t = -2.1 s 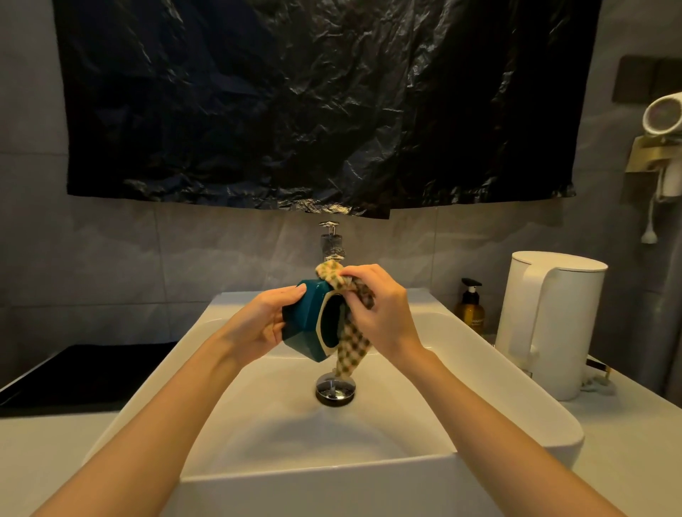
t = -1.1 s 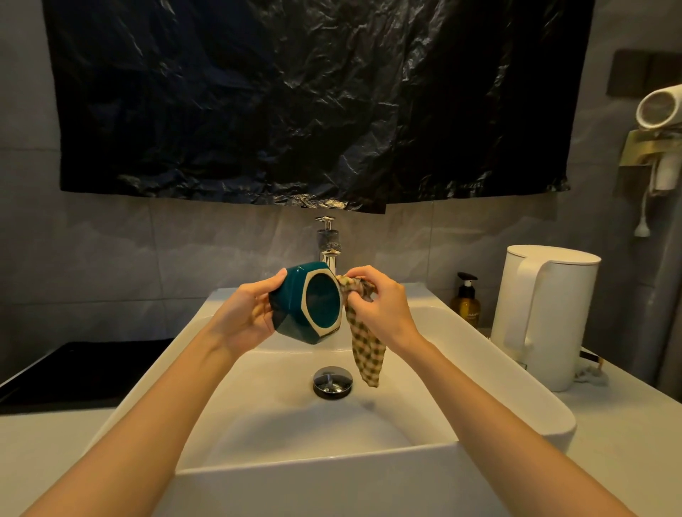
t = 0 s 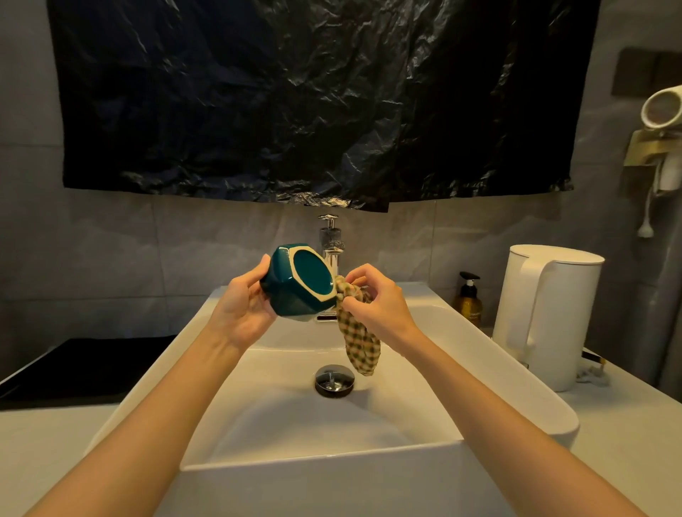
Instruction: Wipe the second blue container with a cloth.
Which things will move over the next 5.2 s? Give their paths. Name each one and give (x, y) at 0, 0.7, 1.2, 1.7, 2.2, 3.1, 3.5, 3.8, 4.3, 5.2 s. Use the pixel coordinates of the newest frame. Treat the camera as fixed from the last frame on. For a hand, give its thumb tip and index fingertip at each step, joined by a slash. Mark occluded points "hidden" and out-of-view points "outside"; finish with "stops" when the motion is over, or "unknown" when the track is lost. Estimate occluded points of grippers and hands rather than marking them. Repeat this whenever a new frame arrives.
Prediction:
teal faceted ceramic container: (299, 280) (299, 300) (294, 300) (300, 302) (312, 306) (313, 304) (319, 305) (331, 311) (401, 304) (411, 444)
checkered cloth: (357, 328) (338, 326) (333, 335) (347, 340) (354, 339) (357, 338) (365, 317) (393, 337) (662, 381) outside
left hand: (272, 259)/(290, 258) (291, 272)/(302, 275) (287, 275)/(294, 282) (290, 274)/(303, 277) (301, 276)/(310, 279) (306, 276)/(316, 278) (318, 271)/(327, 274) (331, 269)/(342, 276) (409, 268)/(417, 276) (456, 496)/(444, 429)
right hand: (336, 293)/(342, 282) (315, 305)/(315, 282) (307, 324)/(305, 303) (327, 307)/(323, 290) (335, 293)/(333, 277) (333, 292)/(332, 278) (338, 272)/(327, 254) (349, 310)/(335, 293) (571, 297)/(565, 276) (469, 497)/(458, 370)

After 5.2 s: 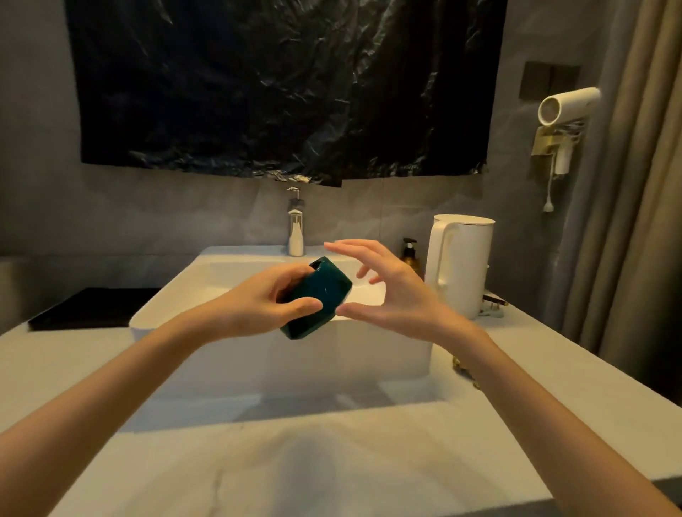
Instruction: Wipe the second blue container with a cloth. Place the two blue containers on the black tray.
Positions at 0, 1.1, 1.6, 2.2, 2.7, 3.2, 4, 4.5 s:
teal faceted ceramic container: (317, 296) (38, 451) (49, 452) (54, 474) (43, 466) (71, 462) stops
teal faceted ceramic container: hidden outside outside outside outside outside outside (80, 292)
left hand: (326, 302)/(330, 283) outside/(22, 464) (9, 480)/(38, 448) (34, 471)/outside outside outside outside (28, 304)/(57, 293)
right hand: (334, 305)/(328, 244) (30, 481)/(34, 447) (58, 460)/(59, 437) (72, 429)/(66, 430) (17, 388)/outside outside (25, 305)/(44, 312) (100, 288)/(114, 294)

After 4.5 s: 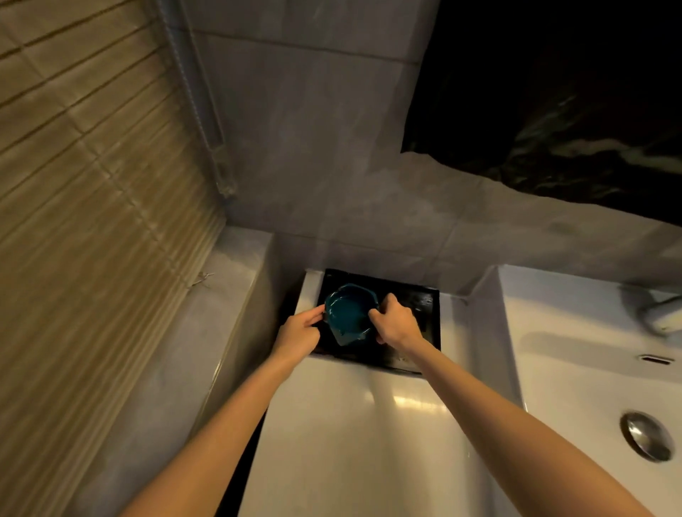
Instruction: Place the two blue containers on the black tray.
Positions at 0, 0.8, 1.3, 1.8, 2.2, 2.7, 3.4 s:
teal faceted ceramic container: outside outside outside outside outside (417, 483) (405, 322)
teal faceted ceramic container: (351, 313) (347, 296) stops
left hand: (310, 336)/(322, 304) (322, 315)/(322, 285) (349, 419)/(351, 383) outside outside (405, 508)/(394, 463) (383, 341)/(380, 319)
right hand: (370, 309)/(379, 310) (366, 284)/(377, 291) (419, 402)/(412, 394) outside outside (459, 504)/(465, 507) (439, 313)/(429, 310)

